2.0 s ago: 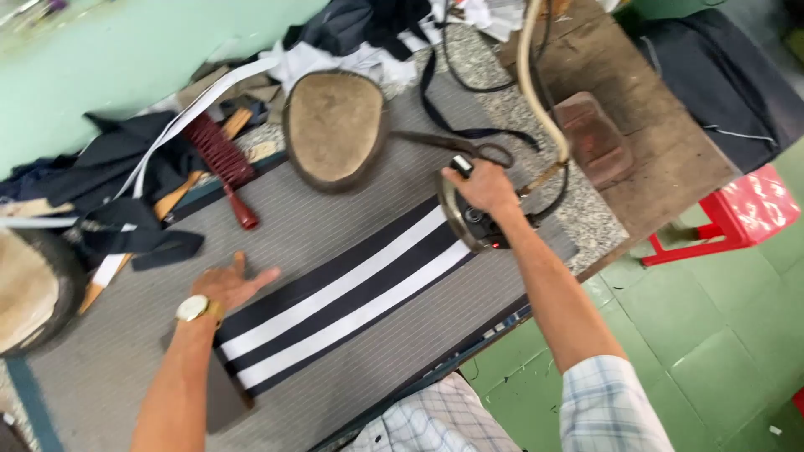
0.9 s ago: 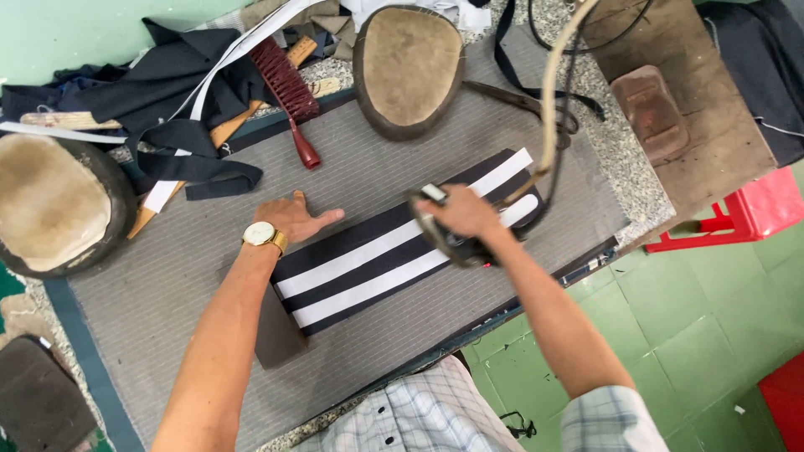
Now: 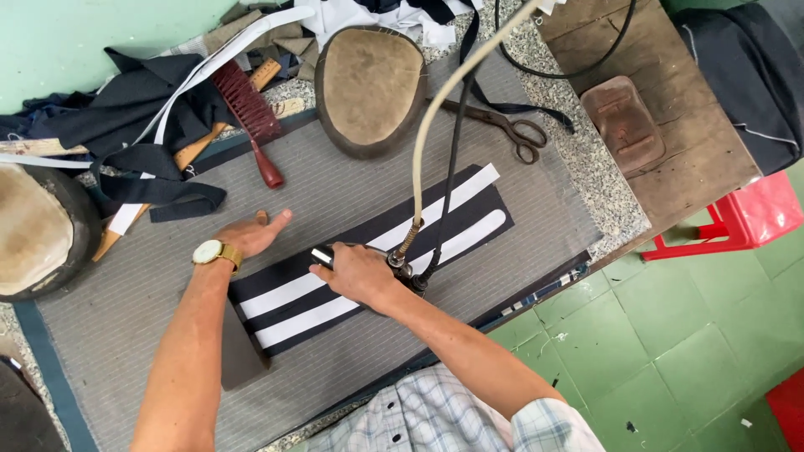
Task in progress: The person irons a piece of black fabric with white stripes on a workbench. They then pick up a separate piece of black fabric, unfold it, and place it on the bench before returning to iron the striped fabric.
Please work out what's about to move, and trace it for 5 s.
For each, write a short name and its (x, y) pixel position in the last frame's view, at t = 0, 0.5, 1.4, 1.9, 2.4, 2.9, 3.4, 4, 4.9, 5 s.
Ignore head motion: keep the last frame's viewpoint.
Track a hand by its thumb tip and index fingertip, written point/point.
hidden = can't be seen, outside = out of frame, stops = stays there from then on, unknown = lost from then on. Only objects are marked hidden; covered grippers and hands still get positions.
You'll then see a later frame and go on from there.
steam iron with black handle: (364, 275) (457, 213) (496, 196) (391, 282) (336, 313) (370, 287) (484, 205) (479, 209) (330, 304) (348, 294)
left hand: (290, 204)/(260, 215) (296, 207)/(259, 216) (294, 223)/(259, 220) (288, 222)/(261, 222) (285, 225)/(265, 231) (291, 216)/(261, 219) (297, 217)/(261, 215) (288, 221)/(258, 215) (287, 229)/(264, 225) (287, 235)/(259, 225)
right hand: (316, 266)/(336, 266) (414, 194)/(438, 194) (457, 163)/(490, 178) (333, 286)/(359, 273) (277, 322)/(303, 309) (311, 286)/(339, 275) (452, 174)/(474, 179) (437, 190)/(462, 202) (262, 322)/(289, 309) (282, 298)/(313, 290)

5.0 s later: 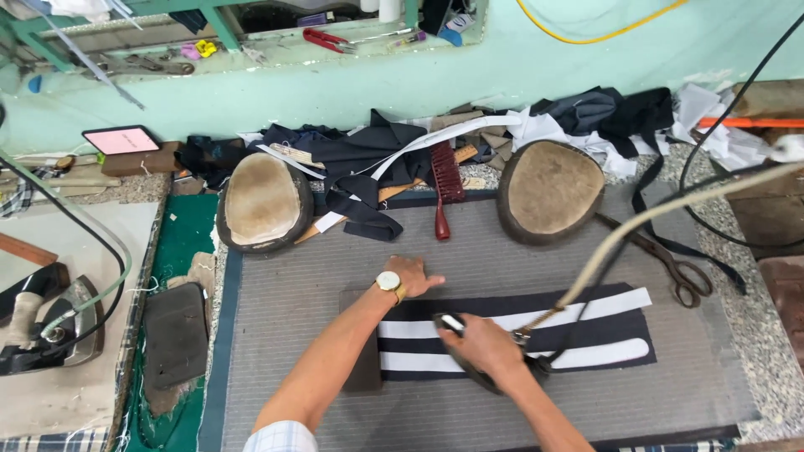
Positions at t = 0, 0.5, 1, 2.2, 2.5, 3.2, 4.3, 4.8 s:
steam iron with black handle: (484, 352) (606, 342) (606, 334) (613, 343) stops
plain black fabric piece: (367, 148) (379, 149) (369, 136) (456, 196) (617, 120) (435, 247) (505, 193) (460, 211)
left hand: (445, 279)/(419, 262) (377, 162)/(369, 155) (338, 83)/(338, 88) (430, 243)/(383, 254) (390, 212)/(383, 201) (319, 288)/(310, 263) (342, 295)/(325, 280) (248, 273)/(246, 272)
right hand: (439, 329)/(459, 334) (580, 300)/(606, 302) (598, 290)/(611, 283) (417, 193)/(408, 185) unknown

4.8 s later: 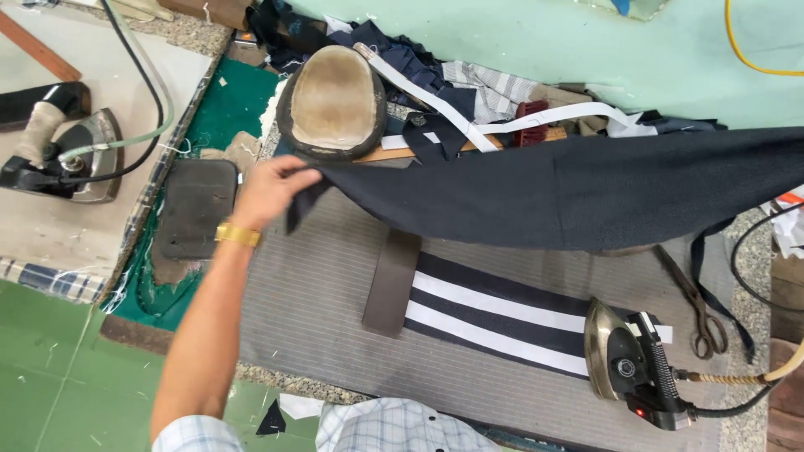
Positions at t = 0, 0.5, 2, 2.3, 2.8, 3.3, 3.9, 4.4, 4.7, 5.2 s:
plain black fabric piece: (553, 191) (449, 212) (379, 246) (374, 251) (399, 252) (385, 260) stops
left hand: (317, 173)/(314, 170) (239, 232)/(233, 225) (53, 221)/(42, 236) (78, 249)/(54, 257) (124, 275)/(113, 285) (84, 276)/(67, 286) (98, 267)/(76, 278) (97, 283)/(80, 288) (102, 290)/(90, 296) (180, 253)/(172, 247)

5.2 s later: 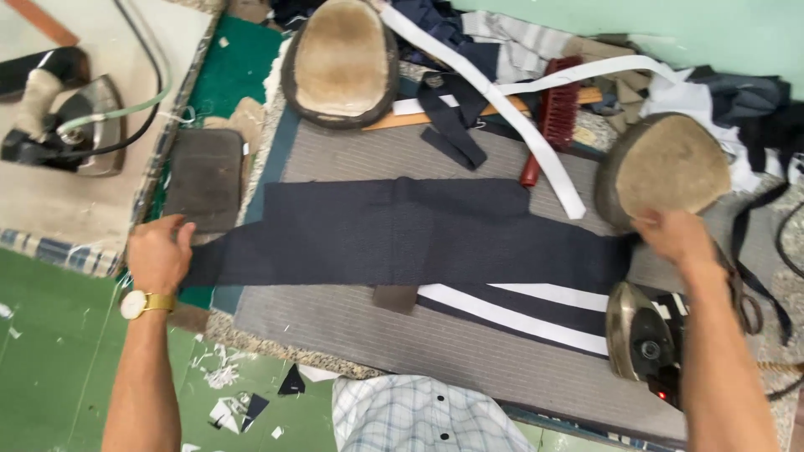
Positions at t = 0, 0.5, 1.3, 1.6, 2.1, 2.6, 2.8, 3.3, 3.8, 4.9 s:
plain black fabric piece: (402, 235) (396, 233) (392, 194) (413, 94) (419, 246) (418, 251) (419, 252) (418, 254) (413, 230) (394, 226)
left hand: (191, 225)/(183, 218) (278, 200)/(273, 177) (232, 160)/(233, 156) (119, 113)/(116, 113) (292, 298)/(294, 299) (273, 194)/(254, 200) (290, 183)/(275, 183) (193, 201)/(196, 210) (156, 222)/(160, 235) (374, 239)/(362, 211)
right hand: (636, 224)/(642, 217) (498, 206)/(492, 182) (535, 170)/(531, 157) (645, 98)/(644, 75) (542, 276)/(540, 268) (559, 193)/(563, 171) (555, 182)/(571, 165) (572, 179)/(580, 174) (625, 178)/(628, 178) (428, 217)/(431, 226)

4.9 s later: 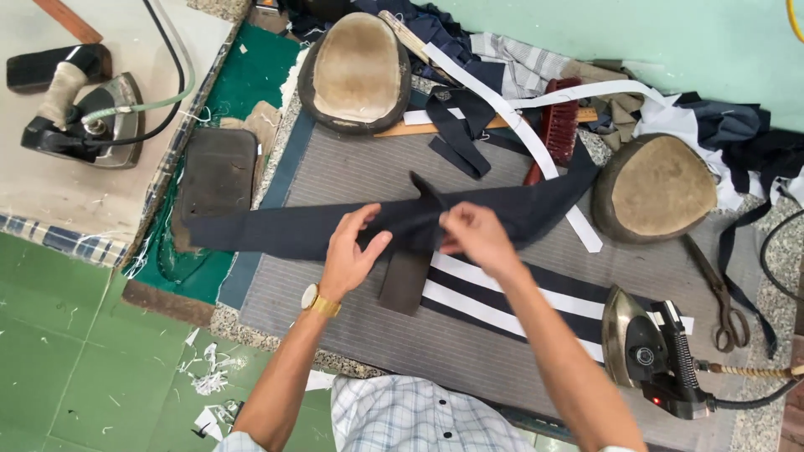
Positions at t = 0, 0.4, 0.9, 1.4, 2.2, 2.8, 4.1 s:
plain black fabric piece: (408, 223) (359, 165) (414, 90) (455, 220) (451, 229) (470, 225) (439, 251)
left hand: (390, 235)/(378, 208) (388, 199)/(351, 178) (307, 144)/(317, 107) (385, 240)/(401, 222) (335, 210)/(326, 200) (349, 185)/(339, 164) (289, 212)/(269, 191)
right hand: (442, 215)/(443, 225) (368, 110)/(386, 130) (536, 7)/(515, 9) (550, 244)/(547, 245) (535, 198)/(531, 202) (561, 222)/(568, 224) (553, 240)/(550, 238)

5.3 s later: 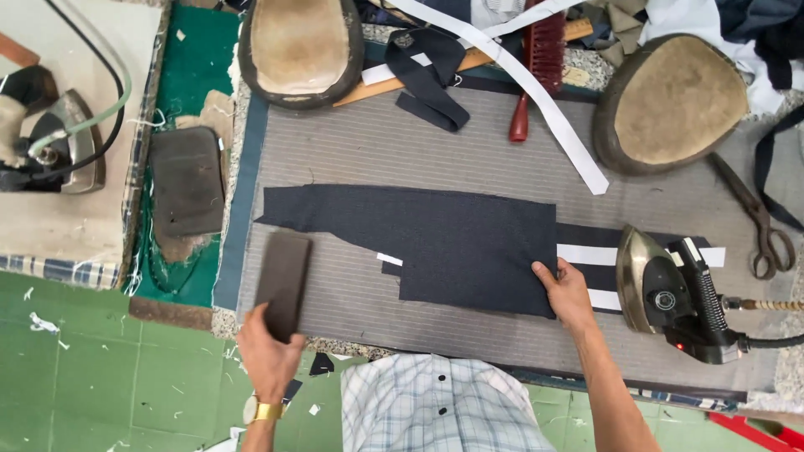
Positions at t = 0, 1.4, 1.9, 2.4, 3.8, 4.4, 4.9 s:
steam iron with black handle: (671, 296) (671, 296) (671, 296) (671, 296) (731, 308) (687, 343) (552, 279)
plain black fabric piece: (433, 245) (472, 271) (444, 269) (275, 65) (302, 81) stops
dark rectangular weight block: (283, 284) (414, 143) stops
left hand: (300, 337)/(267, 306) (319, 207)/(295, 206) (301, 204)/(300, 211) (149, 117)/(154, 119) (437, 241)/(434, 227) (432, 240)/(430, 226) (432, 237)/(428, 222)
right hand: (535, 263)/(532, 257) (569, 304)/(578, 307) (537, 314)/(536, 315) (446, 234)/(451, 185) (749, 270)/(770, 276) (693, 310)/(707, 315) (532, 260)/(548, 253)

